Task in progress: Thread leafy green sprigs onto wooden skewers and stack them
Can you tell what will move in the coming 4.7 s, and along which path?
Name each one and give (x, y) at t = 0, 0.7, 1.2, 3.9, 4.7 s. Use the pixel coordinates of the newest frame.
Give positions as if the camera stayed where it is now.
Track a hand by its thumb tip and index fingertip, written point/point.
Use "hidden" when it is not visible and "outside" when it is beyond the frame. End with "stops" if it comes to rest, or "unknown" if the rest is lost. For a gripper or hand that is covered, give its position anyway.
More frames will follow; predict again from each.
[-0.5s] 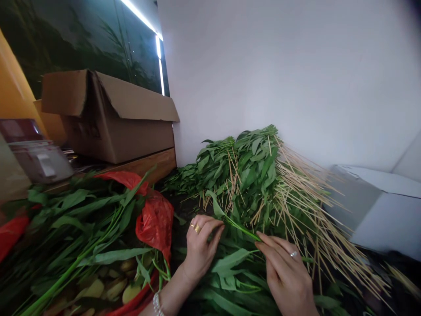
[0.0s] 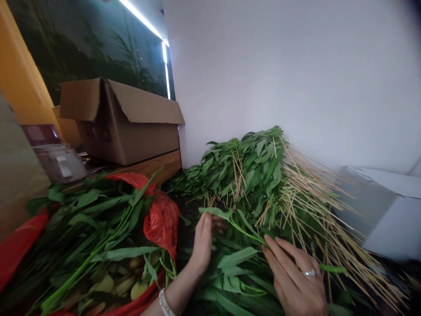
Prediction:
long water spinach stalk: (251, 236) (271, 226) (259, 221) (267, 231) (259, 238)
left hand: (210, 213)/(218, 217) (233, 243)/(237, 241) (214, 227)/(213, 211) (258, 287)/(277, 278) (252, 233)/(252, 231)
right hand: (276, 264)/(263, 251) (291, 251)/(277, 237) (283, 255)/(265, 235) (270, 242)/(263, 246) (266, 243)/(260, 249)

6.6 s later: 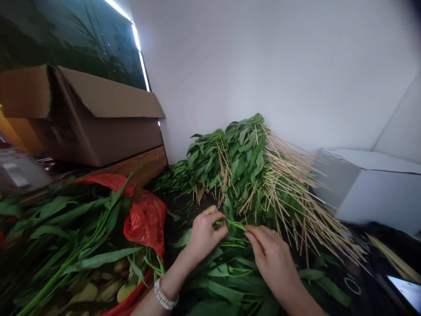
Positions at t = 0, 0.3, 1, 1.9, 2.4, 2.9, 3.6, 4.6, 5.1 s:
long water spinach stalk: (237, 225) (245, 219) (240, 228) (233, 234) (236, 242) (234, 244) (230, 244) hidden hidden
left hand: (223, 221)/(228, 224) (195, 200)/(200, 207) (229, 230)/(236, 224) unknown
right hand: (250, 233)/(243, 231) (258, 228)/(254, 230) (249, 236)/(245, 233) (255, 240)/(241, 231) (250, 243)/(241, 239) (250, 237)/(243, 243) (259, 246)/(253, 246) (260, 225)/(260, 232) (259, 229)/(264, 226)

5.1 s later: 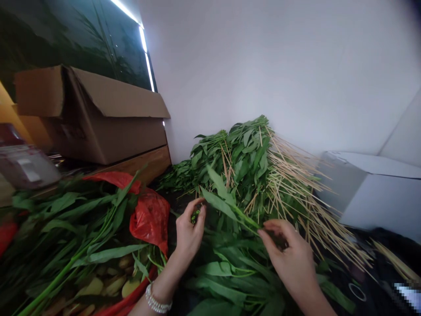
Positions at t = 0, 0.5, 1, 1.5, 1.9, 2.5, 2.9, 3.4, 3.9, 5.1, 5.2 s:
long water spinach stalk: (246, 219) (257, 206) (255, 218) (250, 222) (248, 226) (250, 217) (254, 213) (253, 214) (241, 225) (238, 233) (240, 229)
left hand: (203, 207)/(205, 201) (221, 197)/(223, 195) (195, 192)/(194, 184) (240, 224)/(246, 220) (241, 226)/(245, 224) (209, 195)/(211, 193) (195, 196)/(196, 195) unknown
right hand: (264, 230)/(268, 227) (275, 226)/(280, 222) (268, 230)/(263, 223) (266, 238)/(256, 225) (261, 240)/(253, 226) (264, 230)/(262, 229) (271, 230)/(265, 225) (269, 231)/(263, 224) (257, 237)/(255, 235) (254, 239)/(251, 251) (255, 237)/(252, 248)

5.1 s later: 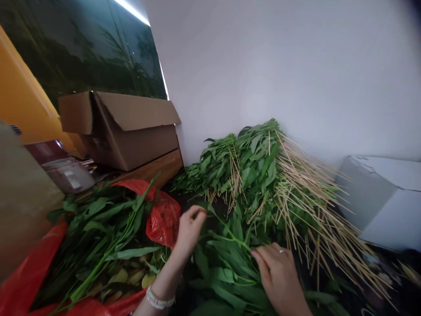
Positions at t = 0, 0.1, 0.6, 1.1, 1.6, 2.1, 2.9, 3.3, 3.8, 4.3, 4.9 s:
long water spinach stalk: (240, 243) (243, 240) (235, 253) (238, 242) (240, 242) (241, 247) (250, 235) (248, 237) (246, 242) (245, 246) (252, 240)
bunch of water spinach leaves: hidden hidden hidden hidden hidden hidden (196, 223) (197, 232) (197, 234) (209, 225) (219, 238)
left hand: (204, 214)/(208, 219) (200, 206)/(204, 211) (221, 245)/(221, 245) (210, 217)/(212, 222) (223, 224)/(223, 222) (229, 244)/(228, 244) (200, 190)/(201, 196) (205, 194)/(206, 198) (210, 202)/(207, 211) (236, 244)/(236, 244) (214, 204)/(215, 211)
right hand: (255, 251)/(253, 262) (256, 250)/(254, 259) (248, 257)/(244, 260) (251, 252)/(246, 253) (252, 252)/(248, 253) (250, 254)/(246, 255) (262, 245)/(256, 253) (259, 248)/(252, 247) (255, 249)/(249, 243) (255, 252)/(248, 243) (260, 248)/(255, 248)

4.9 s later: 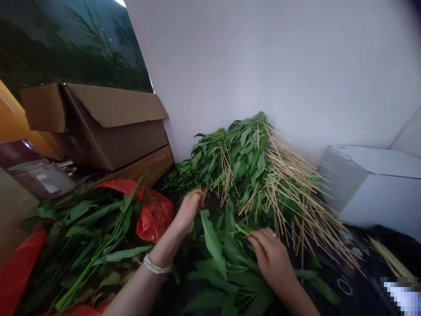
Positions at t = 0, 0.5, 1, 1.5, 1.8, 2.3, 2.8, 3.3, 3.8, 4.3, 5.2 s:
long water spinach stalk: (243, 231) (239, 238) (240, 242) (249, 236) (261, 226) hidden hidden hidden hidden hidden hidden
bunch of water spinach leaves: (209, 233) (197, 227) (200, 226) (214, 230) (192, 219) (189, 226) stops
short leafy green sprig: hidden hidden hidden hidden hidden hidden (244, 241) (238, 224) (236, 221) (236, 229) (226, 221)
left hand: (205, 200)/(206, 207) (238, 232)/(236, 235) (236, 246)/(233, 247) (217, 203)/(218, 213) (190, 175)/(195, 176) (207, 204)/(206, 191) (233, 243)/(235, 243) (226, 218)/(230, 215) (209, 213)/(216, 207) (228, 226)/(234, 222) (192, 216)/(195, 220)
right hand: (250, 238)/(246, 238) (246, 241)/(241, 239) (247, 245)/(242, 254) (255, 239)/(245, 242) (265, 234)/(258, 224) (269, 245)/(264, 247) (264, 244)/(250, 244) (251, 240)/(245, 243) (255, 237)/(250, 237) (252, 239)/(246, 239) (257, 235)/(251, 236)

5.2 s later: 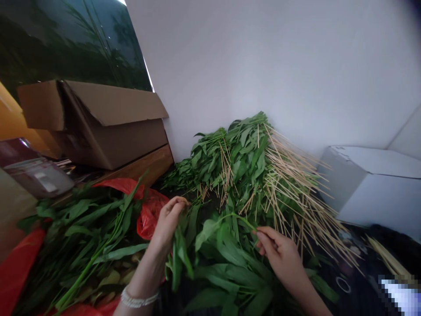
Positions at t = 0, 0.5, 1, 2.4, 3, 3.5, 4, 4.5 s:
short leafy green sprig: (227, 219) (222, 231) (219, 237) (236, 240) (208, 246) (210, 246) (210, 276) hidden
right hand: (257, 234)/(251, 235) (250, 239)/(244, 238) (247, 242)/(240, 242) (246, 245)/(240, 243) (249, 241)/(243, 240) (266, 232)/(261, 228) (270, 229)/(265, 227) (259, 235)/(251, 236)

